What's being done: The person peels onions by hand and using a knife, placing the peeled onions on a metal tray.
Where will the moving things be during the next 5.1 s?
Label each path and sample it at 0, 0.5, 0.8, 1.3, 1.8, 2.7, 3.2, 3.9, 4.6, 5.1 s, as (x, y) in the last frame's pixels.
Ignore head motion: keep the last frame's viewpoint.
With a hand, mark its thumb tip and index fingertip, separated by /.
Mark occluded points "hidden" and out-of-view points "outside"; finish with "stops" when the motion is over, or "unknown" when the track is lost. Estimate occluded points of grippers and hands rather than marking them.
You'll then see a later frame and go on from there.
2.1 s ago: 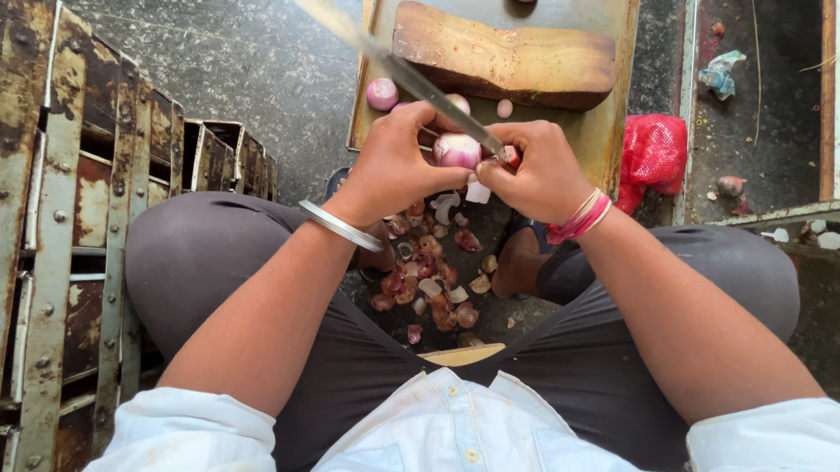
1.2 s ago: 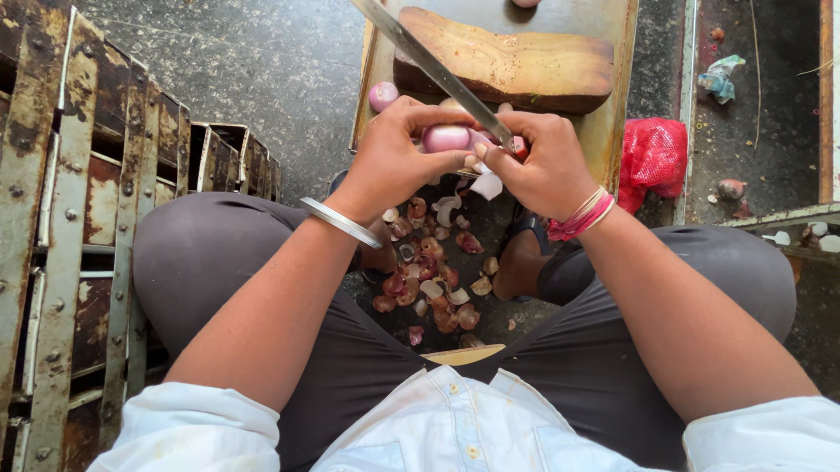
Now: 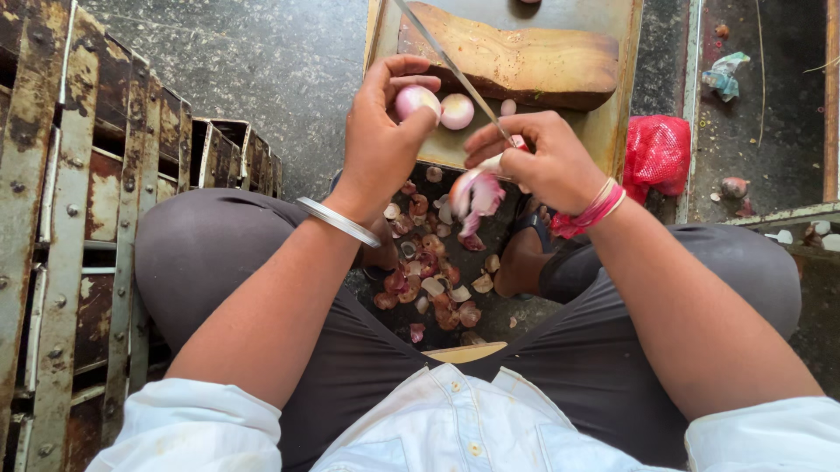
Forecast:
long serrated knife: (454, 71) (490, 70) (504, 66) (427, 78) (422, 79) (425, 80) (419, 80) (414, 77) (410, 78) (465, 66)
small pink peeled onion: (417, 105) (462, 128) (476, 124) (476, 136) (472, 137) (472, 138) (470, 138) (470, 137) (469, 137) (485, 119)
left hand: (428, 111)/(424, 66) (478, 152)/(473, 72) (485, 154)/(475, 79) (486, 158)/(477, 117) (485, 164)/(477, 129) (487, 165)/(477, 121) (488, 170)/(476, 129) (488, 167)/(476, 122) (489, 169)/(477, 121) (490, 166)/(472, 101)
right hand: (499, 157)/(475, 148) (475, 147)/(474, 132) (473, 141)/(468, 120) (466, 150)/(470, 129) (465, 150)/(470, 135) (463, 152)/(467, 138) (462, 152)/(467, 140) (464, 154)/(469, 139) (463, 154)/(468, 141) (474, 135)/(480, 134)

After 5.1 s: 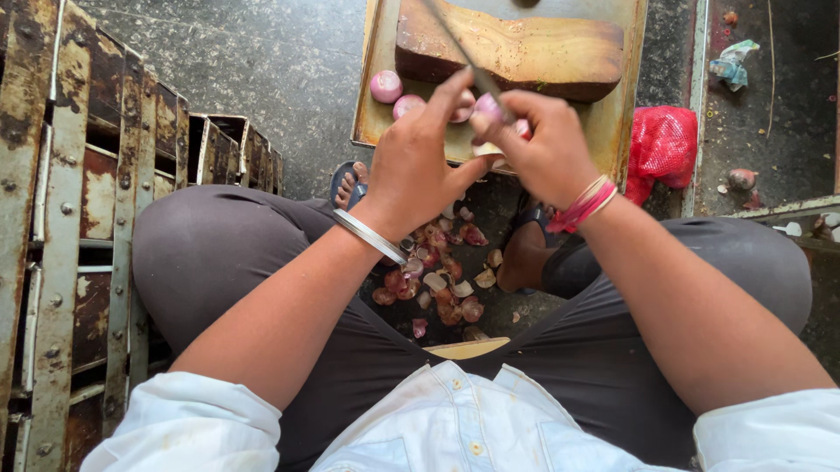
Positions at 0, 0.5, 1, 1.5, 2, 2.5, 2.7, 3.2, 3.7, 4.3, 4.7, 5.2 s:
long serrated knife: (466, 55) (591, 19) (593, 31) (585, 33) (647, 30) (633, 36) (628, 39) (617, 43) (669, 71) (660, 98) (681, 101) (661, 99)
small pink peeled onion: (487, 110) (519, 124) stops
metal tray: (500, 73) (500, 73) (500, 73) (500, 73) (505, 70) (505, 72) (504, 67) (458, 59) (460, 57) (479, 54) (475, 38) (482, 35)
left hand: (492, 159)/(474, 91) (488, 157)/(476, 83) (494, 155)/(482, 84) (498, 159)/(489, 90) (482, 182)/(479, 122) (454, 175)/(448, 168) (447, 167)/(448, 166) (434, 148)/(438, 146) (445, 157)/(452, 156) (472, 128)/(476, 119) (463, 123)/(470, 103) (509, 136)/(487, 91)
right hand: (475, 126)/(481, 126) (541, 51)/outside (545, 48)/(549, 34) (538, 55)/(538, 45) (619, 55)/(611, 59) (621, 103)/(622, 105) (624, 94)/(621, 93) (582, 87)/(583, 88) (624, 91)/(613, 86) (647, 139)/(634, 139) (664, 134)/(650, 136) (657, 131)/(650, 136)

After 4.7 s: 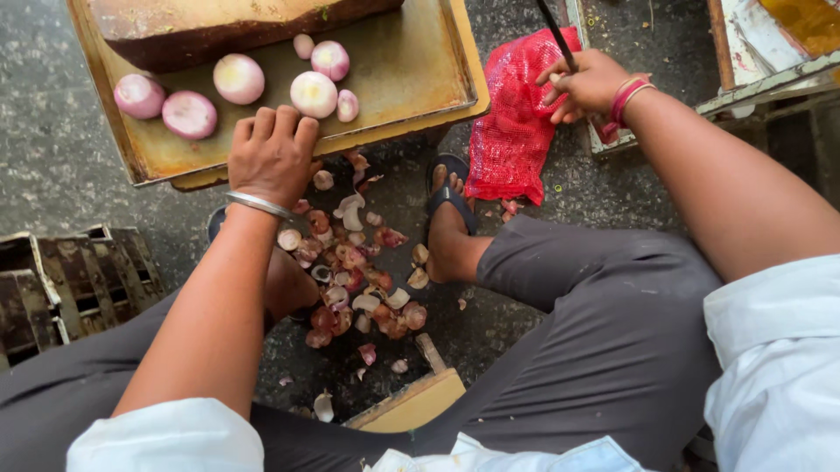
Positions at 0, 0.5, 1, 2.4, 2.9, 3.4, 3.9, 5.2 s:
long serrated knife: (558, 34) (539, 33) (504, 53) (505, 129) hidden hidden hidden (526, 146)
metal tray: (276, 46) (281, 24) stops
red mesh onion bag: (518, 118) (518, 118) (511, 103) (498, 96) (517, 94) stops
left hand: (315, 153)/(308, 130) (372, 153)/(318, 110) (460, 174)/(445, 177) (447, 173)/(440, 183) (450, 179)/(442, 190) (446, 182)/(437, 194) (445, 184)/(438, 196) (449, 186)/(443, 199)
right hand: (554, 78)/(540, 84) (547, 71)/(542, 77) (511, 83)/(521, 65) (516, 161)/(531, 164) (494, 245)/(497, 226) (417, 258)/(417, 242) (418, 258)/(417, 244) (528, 194)/(533, 180)

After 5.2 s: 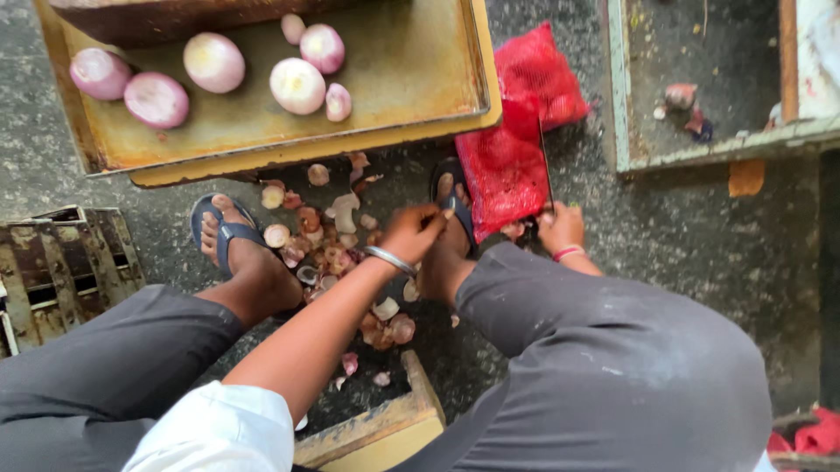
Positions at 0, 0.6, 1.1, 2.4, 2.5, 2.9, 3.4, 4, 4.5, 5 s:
long serrated knife: (545, 164) (703, 62) (23, 246) outside outside (25, 392) (154, 396) outside (139, 342) (145, 365)
onion with reddish-brown skin: hidden (643, 158) (257, 341) (137, 323) (147, 331) (45, 344) (249, 301) (158, 360) (117, 332) (21, 371)
left hand: (450, 215)/(442, 226) (472, 277)/(454, 274) (98, 372)/(215, 369) outside/(146, 367) outside/(150, 367) outside/(53, 387) (179, 314)/(233, 315) outside/(110, 354) outside/(108, 406) outside/(2, 470)
right hand: (539, 216)/(546, 202) (619, 183)/(632, 154) outside/(229, 382) outside/(293, 428) outside/(280, 425) outside/(293, 360) (208, 458)/(334, 357) outside/(256, 350) (213, 410)/(346, 309) (217, 397)/(394, 293)

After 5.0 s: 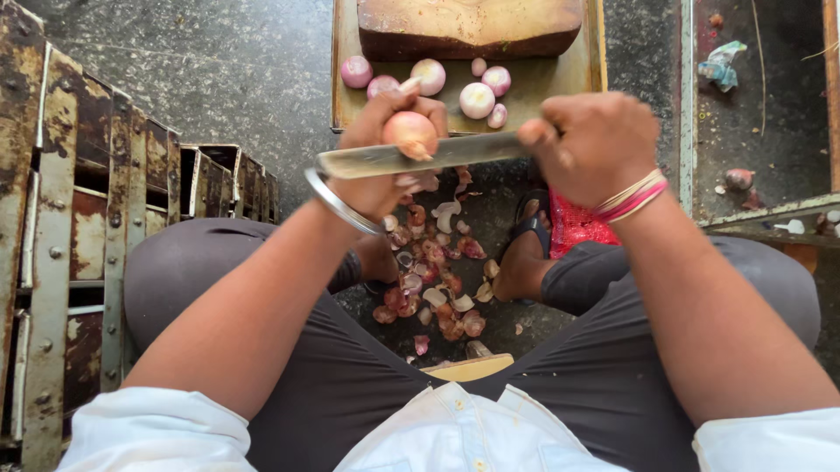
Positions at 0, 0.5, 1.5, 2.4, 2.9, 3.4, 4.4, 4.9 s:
long serrated knife: (446, 152) (447, 179) (423, 190) (415, 160) (440, 158) (425, 231) (443, 281) (442, 216)
onion with reddish-brown skin: (409, 135) (464, 204) (429, 139) (426, 131) (424, 134) (461, 195) (463, 154) (473, 129)
left hand: (413, 84)/(431, 147) (475, 188)/(488, 200) (430, 102)/(443, 150) (415, 88)/(443, 133) (421, 96)/(442, 142) (476, 155)/(487, 193) (467, 111)/(486, 140) (456, 129)/(481, 108)
right hand: (509, 141)/(560, 146) (536, 110)/(579, 148) (500, 185)/(526, 179) (468, 171)/(512, 172) (486, 166)/(553, 148) (471, 224)/(528, 168) (470, 242)/(518, 212) (502, 207)/(529, 189)

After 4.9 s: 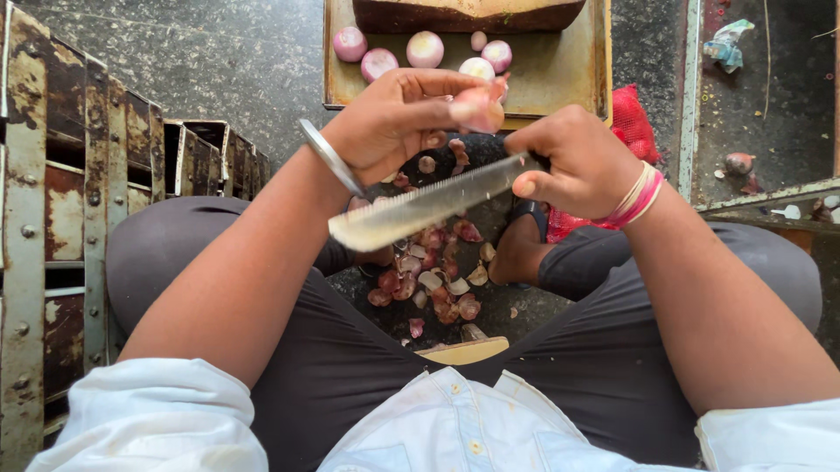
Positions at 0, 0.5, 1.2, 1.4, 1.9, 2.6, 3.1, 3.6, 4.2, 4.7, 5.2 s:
long serrated knife: (444, 199) (418, 140) (408, 141) (408, 146) (407, 142) (403, 109) (383, 88) (424, 117) (403, 208) (420, 256) (453, 203)
onion with reddish-brown skin: (478, 109) (433, 101) (420, 104) (425, 108) (425, 108) (380, 73) (445, 136) (375, 87) (463, 182) (437, 127) (459, 121)
left hand: (461, 108)/(487, 87) (429, 61)/(454, 94) (397, 48)/(431, 81) (413, 67)/(431, 87) (406, 65)/(433, 95) (341, 32)/(382, 61) (425, 117)/(441, 117) (332, 36)/(368, 59) (467, 131)/(492, 152) (439, 70)/(448, 111) (471, 104)/(472, 104)
right hand: (507, 190)/(534, 174) (475, 160)/(513, 165) (459, 158)/(495, 144) (456, 163)/(505, 151) (454, 164)/(504, 162) (453, 136)/(486, 147) (447, 146)/(472, 182) (475, 141)/(534, 141) (457, 191)/(517, 134) (480, 254)/(508, 194) (493, 245)/(512, 233)

